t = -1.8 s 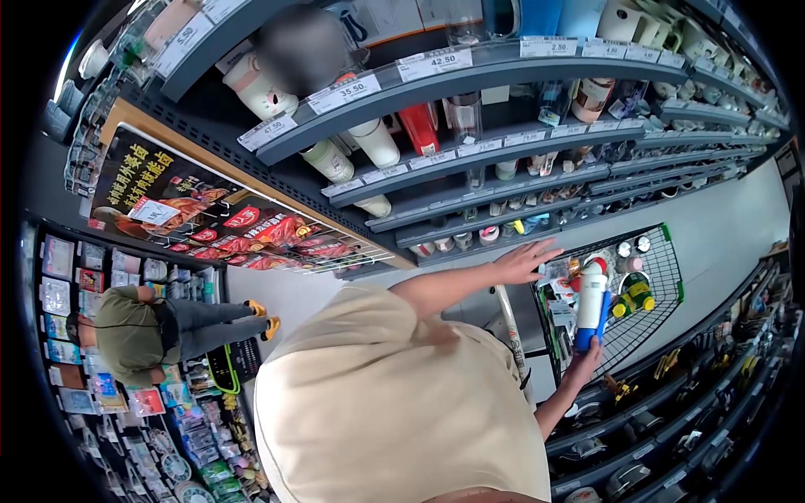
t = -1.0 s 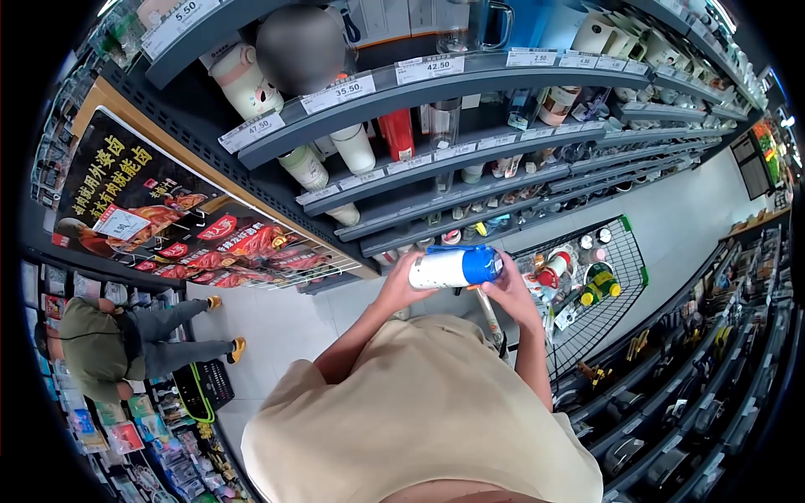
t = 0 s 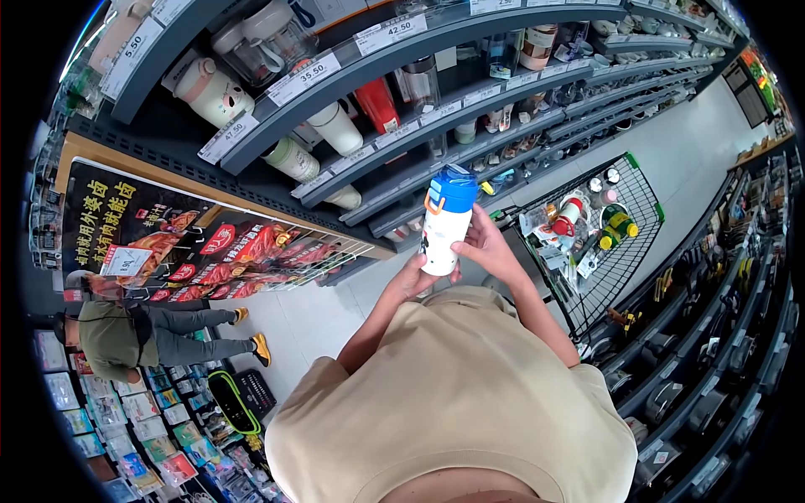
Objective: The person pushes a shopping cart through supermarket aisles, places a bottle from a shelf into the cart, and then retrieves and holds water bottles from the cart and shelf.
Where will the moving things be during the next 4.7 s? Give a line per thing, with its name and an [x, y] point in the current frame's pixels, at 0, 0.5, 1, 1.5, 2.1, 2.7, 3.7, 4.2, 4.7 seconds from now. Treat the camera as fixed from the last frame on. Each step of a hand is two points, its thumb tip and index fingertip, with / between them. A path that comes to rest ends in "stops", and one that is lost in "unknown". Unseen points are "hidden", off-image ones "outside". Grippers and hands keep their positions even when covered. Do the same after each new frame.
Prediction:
white bottle with blue lid: [447, 221] [454, 232] [471, 230] [449, 244] [446, 240] [445, 240] [445, 243] [439, 239] [443, 211]
left hand: [421, 256]/[457, 244] [423, 265]/[455, 256] [444, 253]/[448, 232] [452, 246]/[441, 224] [427, 225]/[427, 216] [423, 226]/[424, 216] [432, 232]/[424, 215] [410, 218]/[436, 212] [396, 212]/[434, 172]
right hand: [453, 247]/[463, 200] [459, 248]/[462, 208] [464, 239]/[479, 210] [447, 268]/[462, 220] [462, 271]/[467, 232] [463, 273]/[468, 231] [462, 272]/[462, 229] [466, 281]/[460, 233] [472, 265]/[490, 222]

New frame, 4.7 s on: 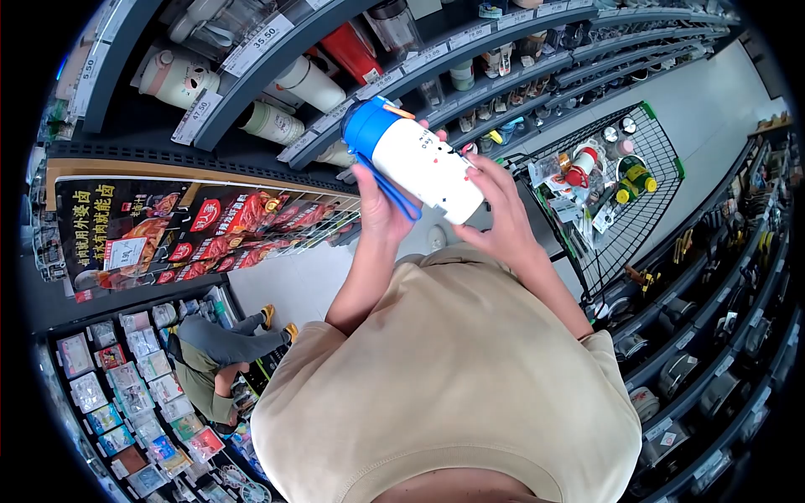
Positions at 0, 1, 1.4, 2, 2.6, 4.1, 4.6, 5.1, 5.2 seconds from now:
white bottle with blue lid: [414, 160] [410, 149] [435, 155] [474, 154] [471, 157] [457, 174] [493, 187] [500, 203] [501, 206]
left hand: [352, 165]/[405, 118] [341, 144]/[406, 103] [398, 147]/[414, 120] [461, 142]/[466, 132] [455, 140]/[456, 126] [451, 158]/[454, 154] [428, 163]/[421, 153] [359, 114]/[348, 115] [356, 108]/[345, 110]
right hand: [456, 220]/[469, 170] [443, 231]/[462, 164] [461, 223]/[468, 152] [479, 208]/[500, 160] [516, 191]/[488, 167] [466, 230]/[487, 175] [491, 218]/[503, 178] [493, 243]/[511, 197] [491, 248]/[512, 200]

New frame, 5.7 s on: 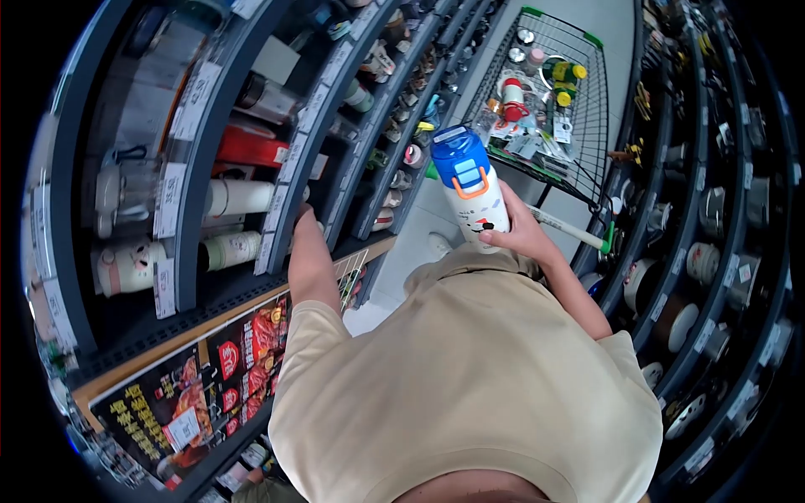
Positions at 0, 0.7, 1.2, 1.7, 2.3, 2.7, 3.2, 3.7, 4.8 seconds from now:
white bottle with blue lid: [472, 186] [455, 174] [441, 179] [441, 177] [448, 172] [439, 182] [443, 177] [453, 173] [470, 181]
cream bottle with cartoon print: hidden [312, 200] [320, 208] [356, 218] [390, 200] [400, 199] [396, 201] [363, 221] [311, 201]
left hand: [288, 182]/[275, 195] [322, 189]/[297, 208] [337, 199]/[305, 205] [369, 227]/[349, 208] [386, 199]/[390, 185] [401, 192]/[394, 184] [396, 198]/[390, 187] [388, 219]/[346, 206] [316, 194]/[291, 202]
right hand: [479, 237]/[478, 177] [468, 220]/[461, 166] [459, 220]/[445, 170] [456, 207]/[446, 172] [462, 194]/[449, 176] [453, 205]/[442, 178] [454, 201]/[444, 175] [465, 200]/[451, 176] [481, 210]/[469, 181]

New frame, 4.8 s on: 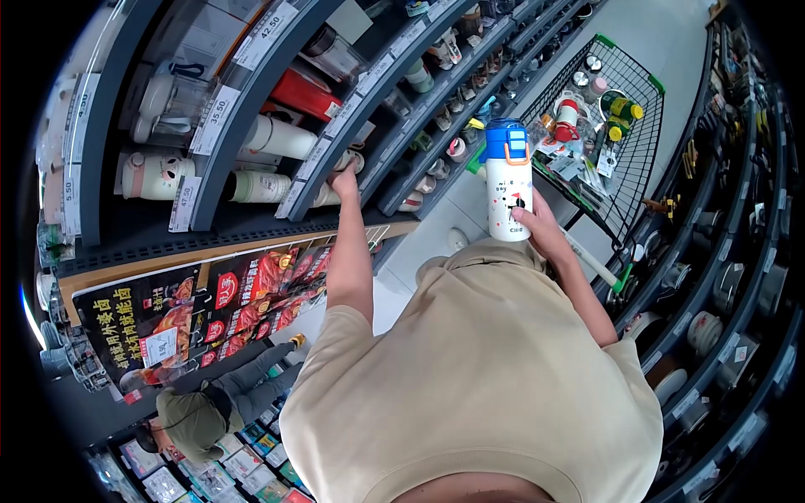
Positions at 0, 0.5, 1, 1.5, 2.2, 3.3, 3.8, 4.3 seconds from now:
white bottle with blue lid: [508, 181] [525, 180] [539, 179] [548, 172] [565, 168] [649, 195] [652, 220] [648, 216]
left hand: [355, 157]/[329, 159] [341, 149]/[326, 154] [341, 148]/[331, 152] [339, 146]/[327, 153] [335, 145]/[321, 157] [569, 132]/[558, 118] [570, 140]/[557, 121] [575, 129]/[559, 114]
right hand: [511, 210]/[507, 181] [525, 209]/[522, 181] [538, 206]/[536, 180] [549, 197]/[545, 174] [565, 190]/[561, 174] [657, 207]/[633, 195] [659, 229]/[637, 219] [656, 225]/[634, 218]

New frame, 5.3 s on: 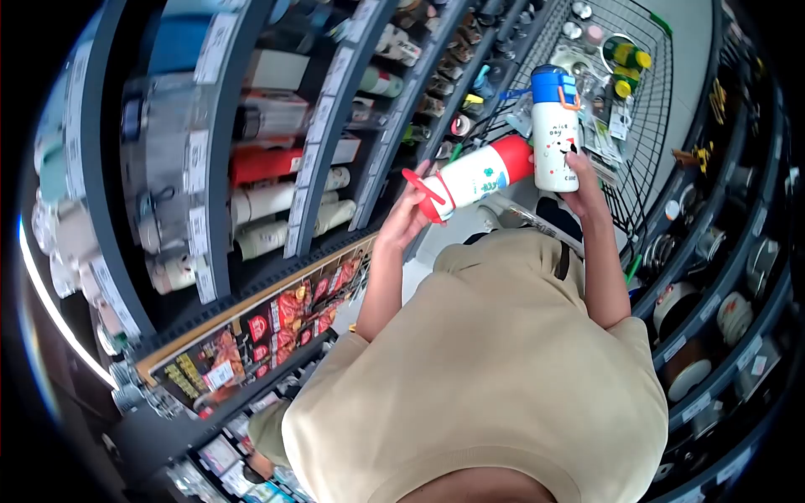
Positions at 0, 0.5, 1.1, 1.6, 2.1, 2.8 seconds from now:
white bottle with blue lid: [555, 130] [471, 148] [454, 163] [454, 169] [444, 187] [462, 184]
white bottle with red lid and base: [470, 177] [411, 204] [395, 211] [397, 211] [389, 220] [413, 229]
left hand: [421, 192]/[425, 166] [363, 217]/[366, 201] [356, 218]/[361, 206] [361, 221]/[370, 207] [343, 217]/[361, 198] [369, 223]/[396, 210]
right hand: [570, 151]/[544, 139] [482, 168]/[472, 155] [464, 185]/[458, 167] [461, 192]/[458, 169] [451, 208]/[445, 188] [469, 203]/[463, 187]

